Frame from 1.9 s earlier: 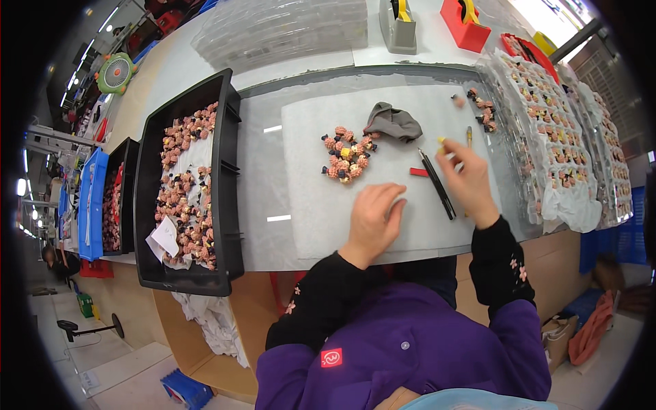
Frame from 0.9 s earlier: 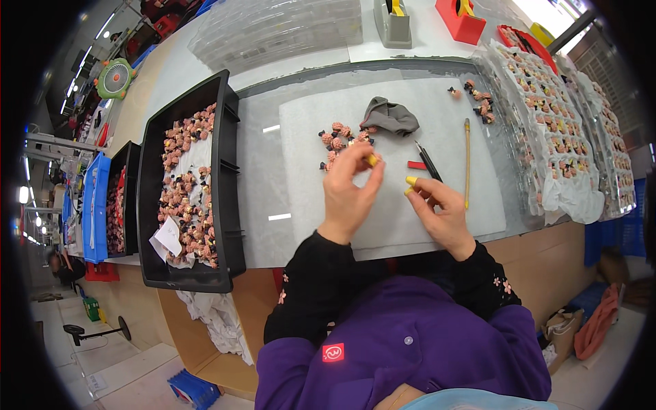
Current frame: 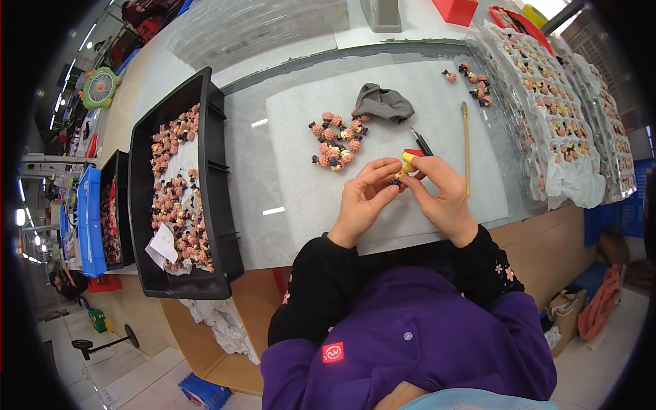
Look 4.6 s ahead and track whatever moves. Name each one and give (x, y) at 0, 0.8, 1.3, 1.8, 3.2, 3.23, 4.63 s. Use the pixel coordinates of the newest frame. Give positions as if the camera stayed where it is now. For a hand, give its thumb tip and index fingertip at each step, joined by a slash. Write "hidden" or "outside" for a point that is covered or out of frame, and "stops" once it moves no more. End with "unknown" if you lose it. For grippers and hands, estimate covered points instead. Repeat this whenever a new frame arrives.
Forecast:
small yellow sticker: (400, 175) hidden hidden (411, 169) (419, 154) (424, 147) hidden
left hand: (398, 190)/(399, 162) (397, 188)/(396, 161) (393, 183)/(394, 159) (386, 176)/(394, 160) (393, 180)/(390, 161) stops
right hand: (410, 178)/(411, 158) (414, 179)/(410, 162) (413, 176)/(410, 158) (414, 172)/(420, 146) (424, 159)/(436, 130) (427, 150)/(440, 121) (427, 82)/(420, 64)

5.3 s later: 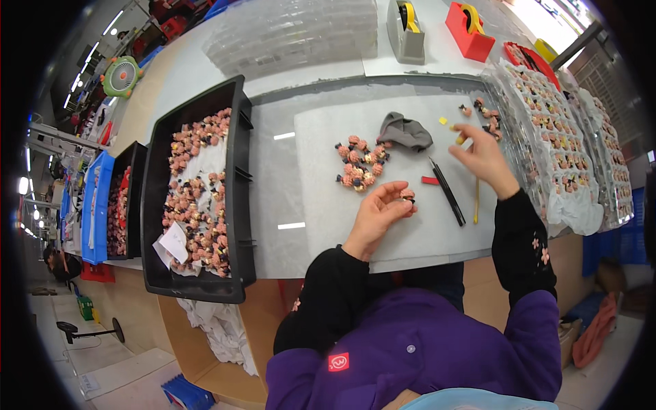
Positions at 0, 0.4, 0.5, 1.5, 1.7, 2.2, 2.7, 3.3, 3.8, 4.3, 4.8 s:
black craft knife: (448, 193) (449, 188) (451, 182) (439, 177) (443, 178) (445, 178) (443, 180) (444, 197) stops
left hand: (408, 204)/(407, 186) (408, 205)/(406, 185) (408, 206)/(404, 185) (403, 200)/(402, 179) (405, 202)/(402, 180) (398, 194)/(400, 183) (395, 192)/(399, 180) (400, 198)/(398, 182) (403, 201)/(398, 184) stops
right hand: (456, 149)/(460, 127) (454, 201)/(453, 174) (460, 197)/(457, 172) (436, 180)/(437, 167) (434, 180)/(439, 167) (434, 180)/(440, 165) (435, 182)/(437, 172) (417, 196)/(423, 185) (415, 197)/(423, 189) stops

